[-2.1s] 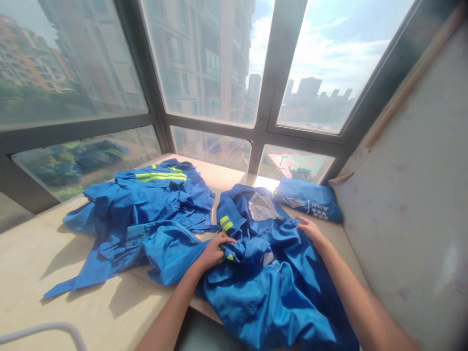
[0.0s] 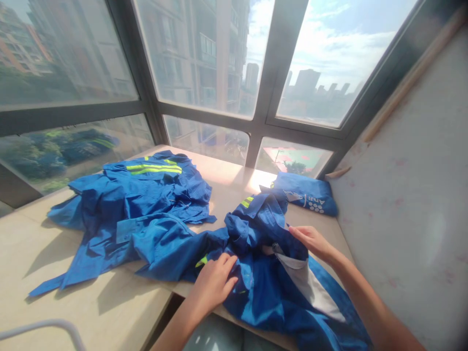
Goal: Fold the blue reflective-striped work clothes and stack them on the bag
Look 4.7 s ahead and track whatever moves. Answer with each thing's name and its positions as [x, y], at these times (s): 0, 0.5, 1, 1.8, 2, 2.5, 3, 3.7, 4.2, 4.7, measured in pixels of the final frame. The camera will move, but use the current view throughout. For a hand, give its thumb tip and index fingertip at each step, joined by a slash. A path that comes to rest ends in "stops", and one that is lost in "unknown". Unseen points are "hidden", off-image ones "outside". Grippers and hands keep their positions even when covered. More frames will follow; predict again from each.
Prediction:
blue reflective-striped work jacket: [267, 268] [259, 266] [259, 264] [283, 198] [272, 211] [272, 215] [267, 235] [264, 233] [269, 228] [269, 228]
left hand: [235, 277]/[239, 259] [227, 275]/[233, 248] [226, 249]/[227, 239] [244, 185]/[241, 172] [251, 232]/[249, 218] [251, 230]/[250, 220] [238, 230]/[234, 217] [222, 260]/[226, 252] [247, 266]/[257, 262] [247, 260]/[254, 256]
right hand: [288, 229]/[294, 245] [269, 301]/[274, 289] [252, 258]/[245, 227] [303, 164]/[312, 159] [300, 188]/[307, 180] [294, 229]/[292, 229] unknown

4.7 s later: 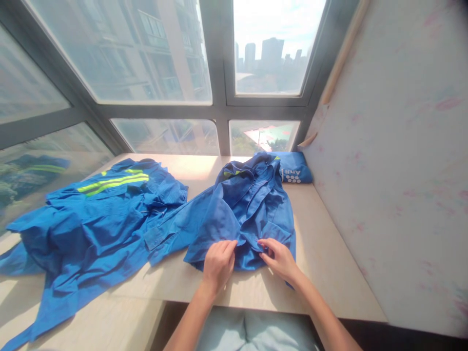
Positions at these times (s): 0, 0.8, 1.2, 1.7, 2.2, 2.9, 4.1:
left hand: [232, 249]/[239, 243] [235, 262]/[238, 259] [241, 267]/[242, 267] [246, 256]/[244, 265] [245, 256]/[248, 265] [247, 253]/[248, 263] [248, 256]/[248, 273]
right hand: [262, 252]/[256, 243] [257, 248]/[256, 241] [253, 253]/[247, 250] [252, 255]/[248, 254] [255, 254]/[250, 251] [253, 258]/[247, 255] [260, 265]/[248, 261]

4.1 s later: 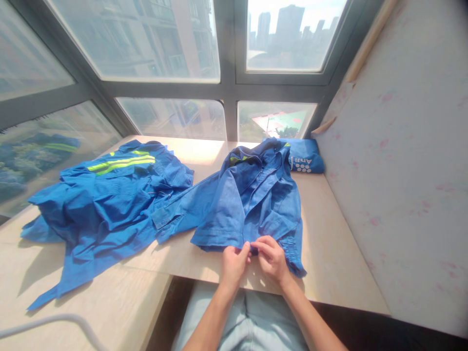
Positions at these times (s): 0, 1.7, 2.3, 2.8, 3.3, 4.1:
blue reflective-striped work jacket: [253, 202] [262, 226] [262, 224] [261, 226] [259, 228] [258, 232]
left hand: [251, 241]/[250, 257] [245, 174]/[244, 165] [249, 163]/[250, 162] [254, 156]/[255, 153] [260, 170]/[261, 172] [259, 174]/[258, 179]
right hand: [262, 251]/[251, 246] [298, 176]/[298, 174] [298, 163]/[295, 165] [275, 153]/[274, 152] [269, 169]/[265, 167] [267, 177]/[261, 173]

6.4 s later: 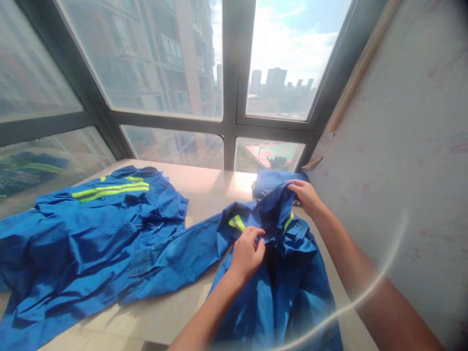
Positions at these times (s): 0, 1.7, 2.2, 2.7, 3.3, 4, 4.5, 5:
left hand: [262, 241]/[266, 236] [241, 196]/[242, 199] [247, 207]/[249, 208] [249, 210]/[252, 210] [243, 202]/[244, 198] [245, 209]/[249, 200] [245, 201]/[247, 205] [233, 210]/[238, 197]
right hand: [285, 187]/[282, 185] [296, 192]/[296, 195] [294, 199]/[292, 199] [296, 195]/[297, 198] [292, 200]/[290, 198] [305, 188]/[303, 186] [308, 190]/[301, 187] [302, 192]/[300, 188]

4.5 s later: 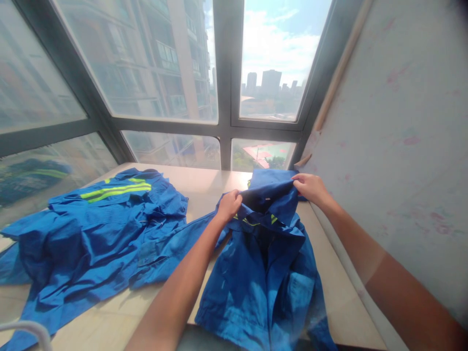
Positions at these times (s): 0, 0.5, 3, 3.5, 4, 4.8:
blue reflective-striped work jacket: [263, 263] [262, 259] [259, 252] [251, 226] [238, 221] [240, 220]
left hand: [240, 195]/[243, 199] [230, 205]/[235, 193] [210, 184]/[211, 188] unknown
right hand: [295, 183]/[289, 181] [290, 185]/[289, 182] [300, 184]/[301, 185] [301, 133]/[304, 134] [262, 165]/[265, 161] [293, 246]/[293, 241]

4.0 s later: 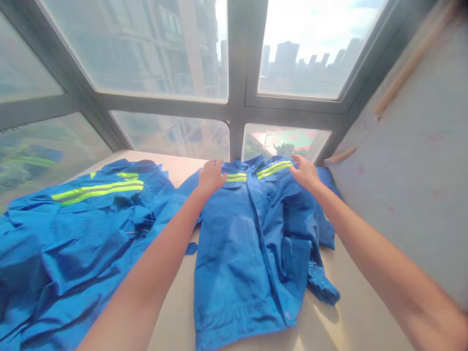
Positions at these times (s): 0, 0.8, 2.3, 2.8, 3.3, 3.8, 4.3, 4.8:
blue reflective-striped work jacket: [252, 239] [257, 247] [266, 273] stops
left hand: [230, 169]/[225, 160] [190, 341]/[208, 312] outside/[186, 339] [206, 286]/[209, 268] [212, 288]/[211, 263] [213, 296]/[213, 271] [212, 293]/[212, 269] [158, 279]/[168, 262]
right hand: [288, 162]/[291, 156] [333, 285]/[329, 272] unknown

